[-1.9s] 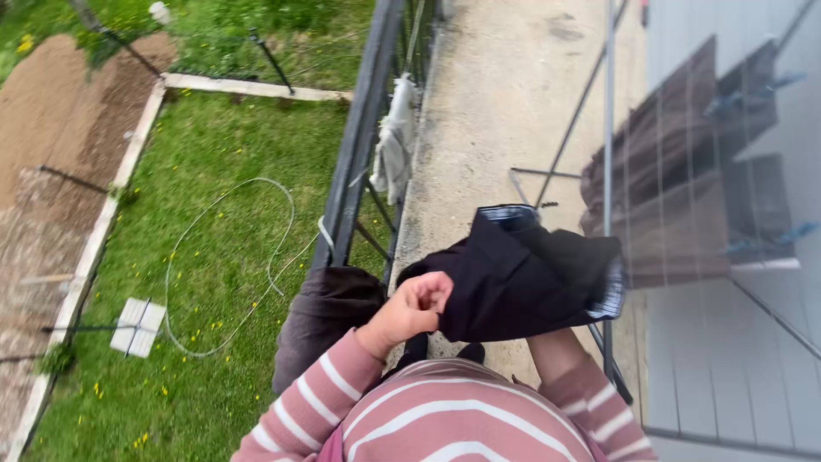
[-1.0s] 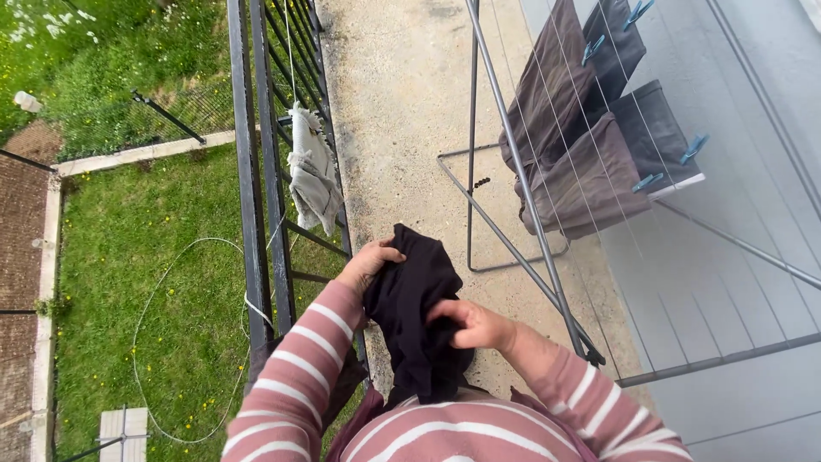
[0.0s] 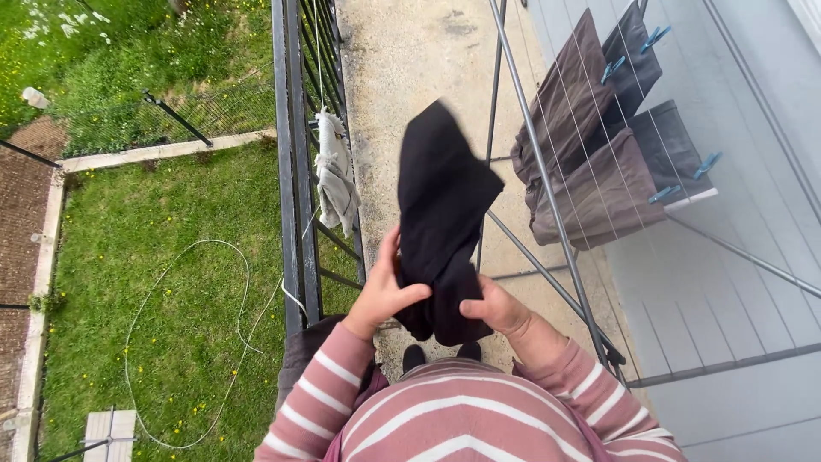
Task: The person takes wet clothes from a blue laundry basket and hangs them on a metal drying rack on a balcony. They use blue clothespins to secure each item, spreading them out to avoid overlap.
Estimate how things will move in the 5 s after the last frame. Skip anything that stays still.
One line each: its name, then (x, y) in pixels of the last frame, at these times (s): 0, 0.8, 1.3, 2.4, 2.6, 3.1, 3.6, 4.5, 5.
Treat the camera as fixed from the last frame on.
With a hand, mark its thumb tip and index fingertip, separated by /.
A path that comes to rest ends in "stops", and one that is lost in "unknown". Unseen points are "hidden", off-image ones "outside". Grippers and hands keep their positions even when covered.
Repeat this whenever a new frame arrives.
black trousers: (443, 225) (528, 278) (496, 281) (502, 227) (506, 230) (522, 212) (531, 212) (566, 223) (592, 219)
left hand: (435, 286)/(405, 226) (435, 255)/(429, 219) (286, 155)/(291, 167) (465, 178)/(476, 173) (458, 198)/(484, 172) (456, 211)/(467, 211) (479, 195)/(502, 190) (533, 146)/(550, 140) (509, 172)/(509, 168)
right hand: (457, 312)/(450, 276) (587, 304)/(598, 281) (793, 301)/(792, 249) (502, 255)/(526, 227) (514, 245)/(529, 221) (540, 217)/(555, 200) (559, 212)/(578, 198) (572, 241)/(590, 222) (639, 188)/(653, 170)

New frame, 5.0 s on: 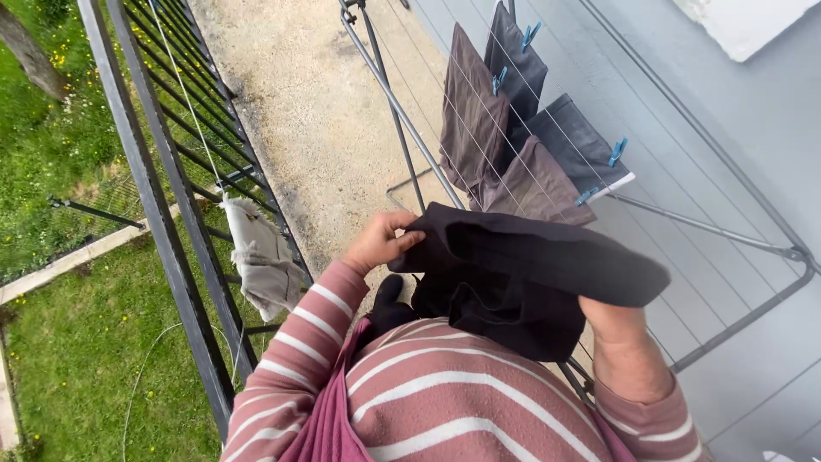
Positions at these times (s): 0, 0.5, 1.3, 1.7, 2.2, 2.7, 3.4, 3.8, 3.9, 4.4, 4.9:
black trousers: (513, 276) (505, 166) (445, 187) (453, 206) (439, 204) (434, 165) (430, 157) (427, 167) (427, 173) (484, 210) (526, 253)
left hand: (422, 235)/(421, 229) (421, 109)/(423, 102) (436, 146)/(433, 145) (437, 153)/(422, 156) (436, 160)/(430, 153) (412, 105)/(398, 98) (399, 93)/(400, 83) (396, 96)/(398, 95) (394, 100)/(396, 97) (430, 153)/(435, 146) (472, 238)/(471, 238)
right hand: (542, 253)/(552, 224) (589, 96)/(598, 93) (471, 168)/(474, 188) (474, 192)/(480, 211) (449, 164)/(465, 191) (443, 190)/(455, 204) (479, 172)/(478, 177) (462, 171)/(471, 175) (459, 189)/(479, 187) (589, 294)/(591, 301) (637, 360)/(654, 340)

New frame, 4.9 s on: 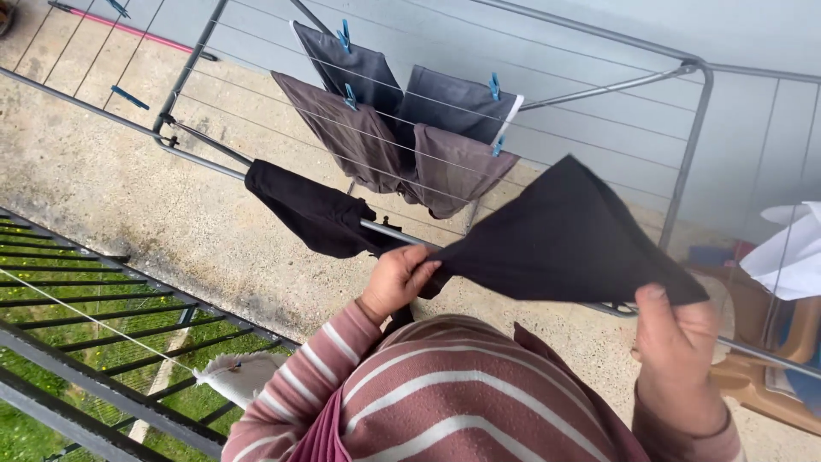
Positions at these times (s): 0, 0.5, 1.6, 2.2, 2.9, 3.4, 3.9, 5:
black trousers: (494, 250) (481, 254) (512, 313) (487, 240) (439, 236) (445, 229) (439, 236) (415, 230)
left hand: (439, 264)/(438, 262) (476, 252)/(490, 217) (504, 314)/(482, 271) (521, 171)/(507, 143) (436, 219)/(433, 208) (438, 213)/(439, 200) (455, 217)/(471, 205) (413, 179)/(410, 174)
right hand: (650, 289)/(651, 259) (621, 240)/(639, 204) (690, 262)/(687, 260) (541, 234)/(544, 225) (506, 242)/(514, 239) (519, 205)/(530, 207) (514, 216)/(518, 195) (478, 208)/(491, 199)

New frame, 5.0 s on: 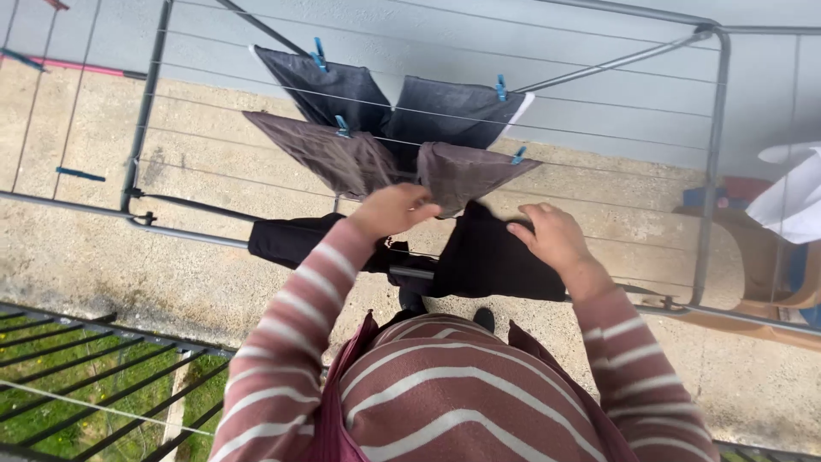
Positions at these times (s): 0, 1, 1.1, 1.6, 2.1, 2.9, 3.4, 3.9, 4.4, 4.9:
black trousers: (443, 257) (379, 261) (376, 266) (362, 207) (378, 222) (396, 242) (393, 250) (397, 229) (390, 239) (382, 238)
blue clothespin: (80, 173) (80, 173) (80, 173) (80, 173) (80, 173) (80, 173) (80, 173) (80, 173) (80, 173) (93, 146)
left hand: (437, 210)/(428, 201) (289, 250)/(279, 242) (289, 259)/(283, 237) (269, 196)/(288, 189) (336, 213)/(337, 189) (295, 197)/(280, 192) (267, 189)/(270, 199) (294, 163)/(287, 167) (90, 157)/(79, 161) (77, 148)/(85, 134)
right hand: (509, 224)/(517, 209) (389, 215)/(387, 222) (382, 228)/(384, 233) (391, 199)/(393, 190) (379, 236)/(397, 227) (401, 223)/(423, 225) (388, 222)/(396, 215) (400, 190)/(402, 175) (394, 208)/(400, 190) (382, 210)/(388, 194)

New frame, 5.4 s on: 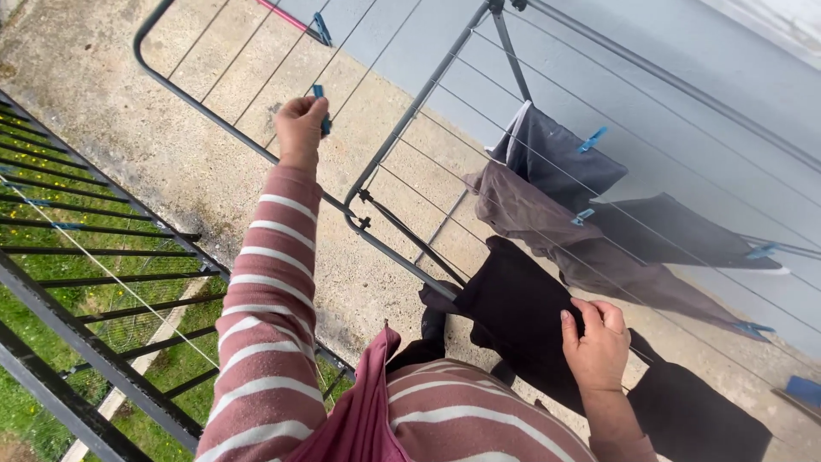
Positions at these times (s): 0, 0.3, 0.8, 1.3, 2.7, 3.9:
black trousers: (558, 340) (575, 354) (610, 396) (587, 370) (578, 356) (589, 363)
blue clothespin: (321, 108) (311, 91) (595, 316) (588, 315) (555, 286) (562, 305)
left hand: (324, 99)/(319, 99) (322, 103)/(317, 92) (592, 330)/(599, 307) (525, 290)/(523, 279) (504, 291)/(503, 278) (474, 256)/(499, 240)
right hand: (566, 315)/(575, 302) (566, 317)/(574, 302) (601, 323)/(605, 300) (590, 310)/(591, 300) (544, 300)/(539, 291) (566, 309)/(567, 300)

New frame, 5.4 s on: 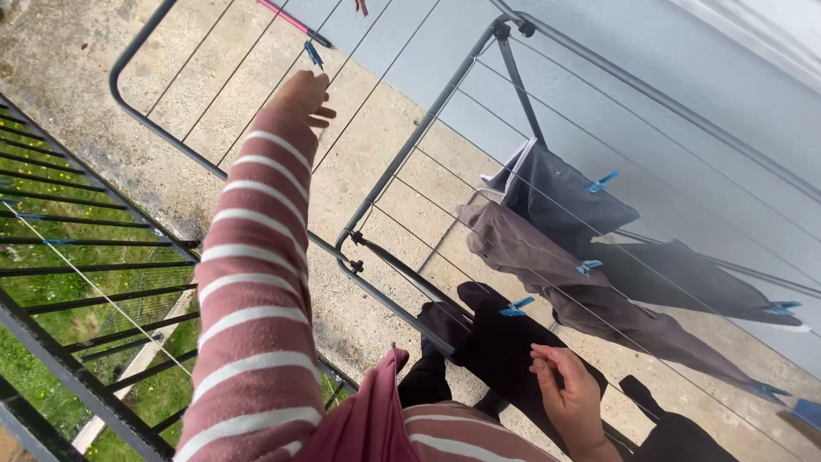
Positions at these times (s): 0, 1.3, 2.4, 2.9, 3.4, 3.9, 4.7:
black trousers: (545, 366) (545, 366) (573, 398) (554, 386) (551, 380) (561, 394) (546, 381)
blue clothespin: (313, 54) (531, 373) outside outside outside outside outside
left hand: (324, 79)/(312, 75) (516, 368)/(496, 361) (618, 376)/(628, 368) (664, 436)/(670, 413) (656, 436)/(683, 414) (692, 454)/(706, 427) (707, 458)/(700, 436)
right hand: (539, 364)/(534, 347) (543, 402)/(538, 362) outside outside outside/(743, 460) outside outside

